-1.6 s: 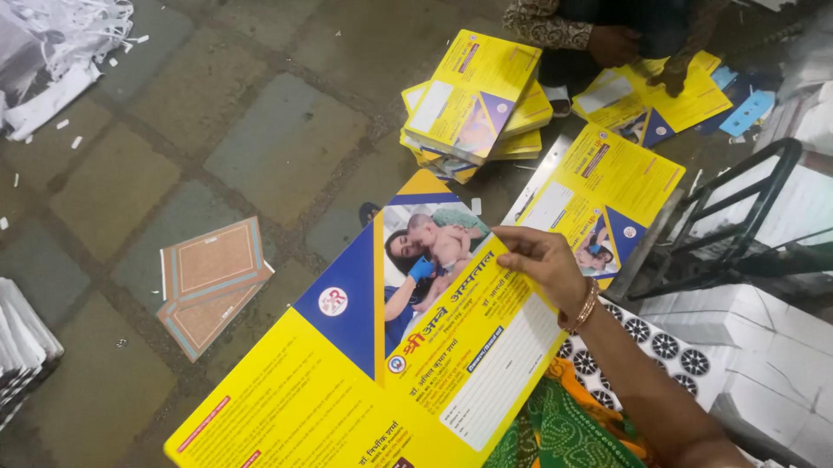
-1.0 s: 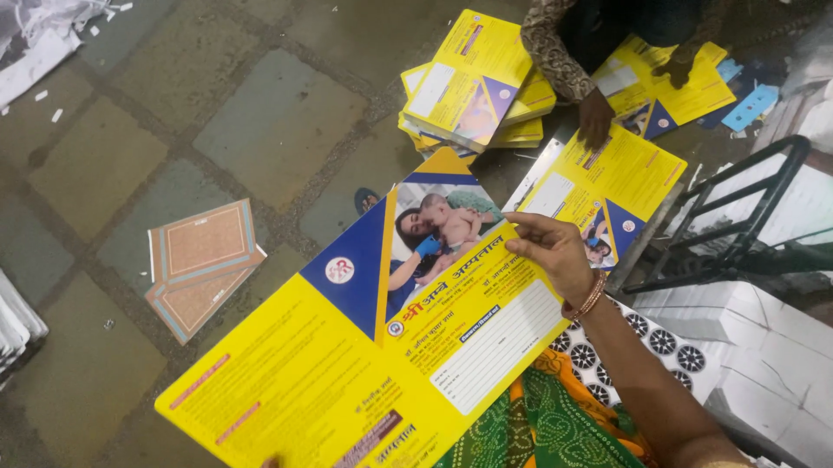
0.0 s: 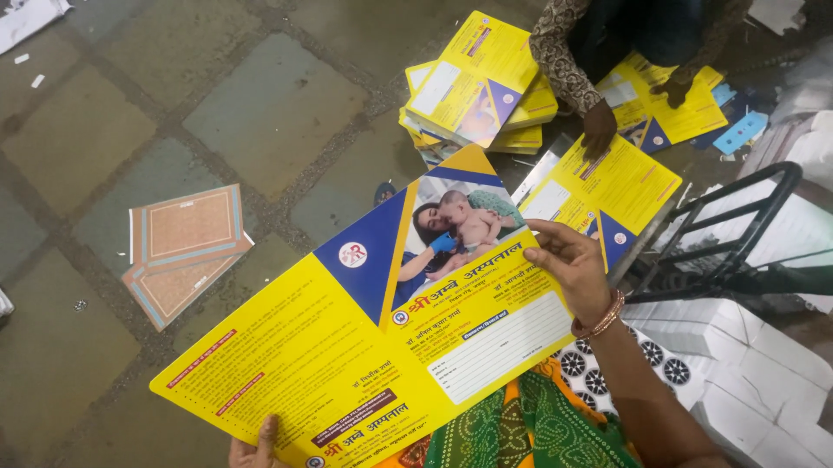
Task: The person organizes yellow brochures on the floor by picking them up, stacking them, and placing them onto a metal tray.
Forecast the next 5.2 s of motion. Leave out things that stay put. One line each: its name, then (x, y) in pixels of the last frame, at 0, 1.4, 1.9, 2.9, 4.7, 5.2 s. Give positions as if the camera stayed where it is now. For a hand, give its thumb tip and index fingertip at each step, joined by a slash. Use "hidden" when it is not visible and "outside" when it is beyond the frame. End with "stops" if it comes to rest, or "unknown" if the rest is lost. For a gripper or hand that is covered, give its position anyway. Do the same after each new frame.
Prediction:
yellow brochure with mother-and-baby photo: (381, 330) (417, 312) (412, 312) (400, 314) (668, 246) (577, 125)
right hand: (528, 253)/(524, 225) (527, 255)/(522, 229) (526, 255)/(521, 230) (525, 256)/(521, 230) (501, 259)/(493, 250) (595, 224)/(597, 220)

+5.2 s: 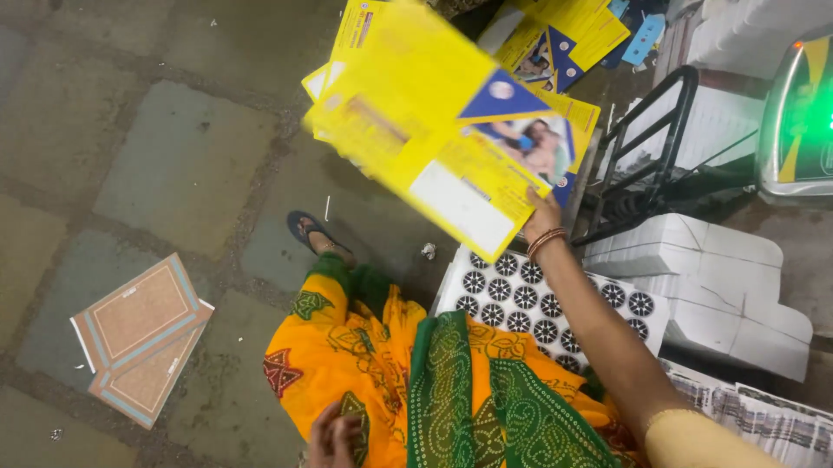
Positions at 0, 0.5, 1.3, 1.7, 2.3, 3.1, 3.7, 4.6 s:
yellow brochure with mother-and-baby photo: (442, 130) (531, 153) (532, 136) (587, 41) (587, 41) (587, 41) (587, 41) hidden
left hand: (339, 421)/(335, 407) (336, 409)/(333, 405) (331, 408)/(328, 405) (395, 354)/(391, 339) (423, 321)/(424, 312) (406, 314)/(409, 307) stops
right hand: (527, 188)/(528, 183) (542, 214)/(542, 214) (517, 224)/(515, 227) (468, 227)/(464, 224) (455, 262)/(464, 252) stops

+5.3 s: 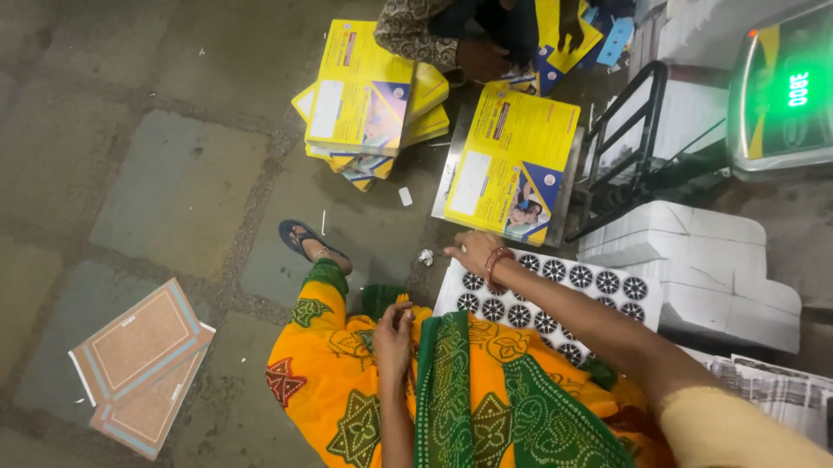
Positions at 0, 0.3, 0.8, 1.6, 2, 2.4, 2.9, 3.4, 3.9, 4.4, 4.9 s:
left hand: (408, 313)/(408, 306) (409, 308)/(409, 303) (401, 305)/(396, 296) (390, 306)/(387, 297) (394, 314)/(388, 305) (390, 309)/(386, 303) (389, 310)/(385, 303) (390, 316)/(384, 306) (390, 320)/(383, 309) stops
right hand: (446, 252)/(462, 254) (458, 258)/(464, 257) (525, 182)/(502, 210) (453, 249)/(465, 224) (451, 247)/(463, 222) (451, 245)/(463, 222) (450, 247)/(462, 223) stops

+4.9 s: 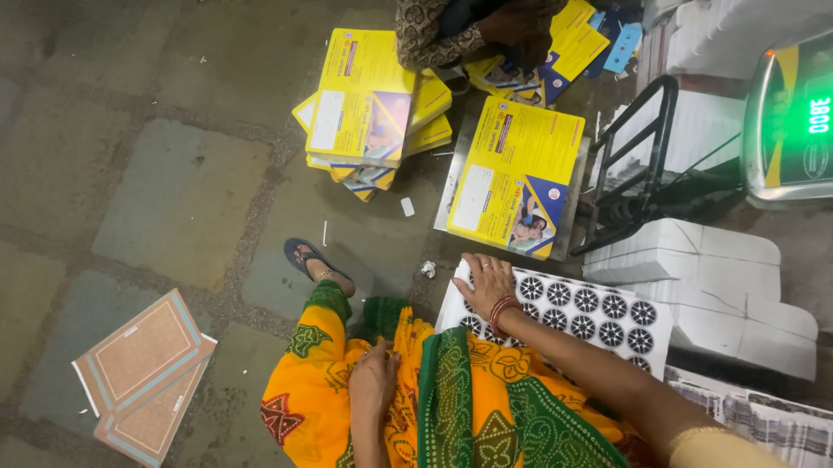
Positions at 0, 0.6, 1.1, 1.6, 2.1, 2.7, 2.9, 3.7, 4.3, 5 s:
right hand: (456, 280)/(467, 254) (456, 280)/(466, 255) (450, 263)/(467, 255) (460, 289)/(480, 277) (467, 253)/(471, 237) (473, 261)/(488, 263) (476, 269)/(491, 264) (481, 249)/(489, 255) (489, 262)/(506, 273) (465, 278)/(481, 265)

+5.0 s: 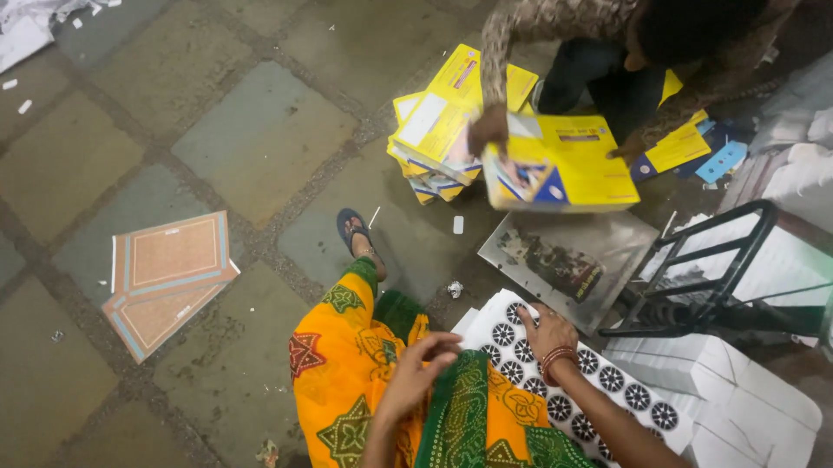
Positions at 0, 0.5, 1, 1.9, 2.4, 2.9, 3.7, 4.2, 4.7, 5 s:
right hand: (519, 307)/(535, 304) (521, 307)/(538, 303) (523, 306)/(542, 303) (524, 308)/(541, 305) (523, 307)/(539, 306) (523, 308)/(539, 306) (562, 290)/(571, 293) (562, 279)/(567, 299) (571, 294)/(575, 294) (555, 300)/(562, 307)

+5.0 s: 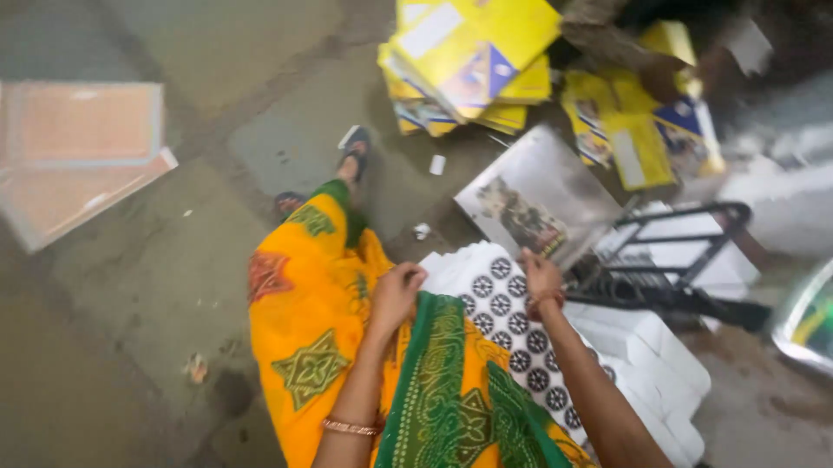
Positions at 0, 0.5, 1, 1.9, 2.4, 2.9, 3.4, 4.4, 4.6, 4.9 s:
right hand: (527, 249)/(527, 258) (517, 249)/(513, 265) (514, 253)/(511, 265) (509, 254)/(507, 266) stops

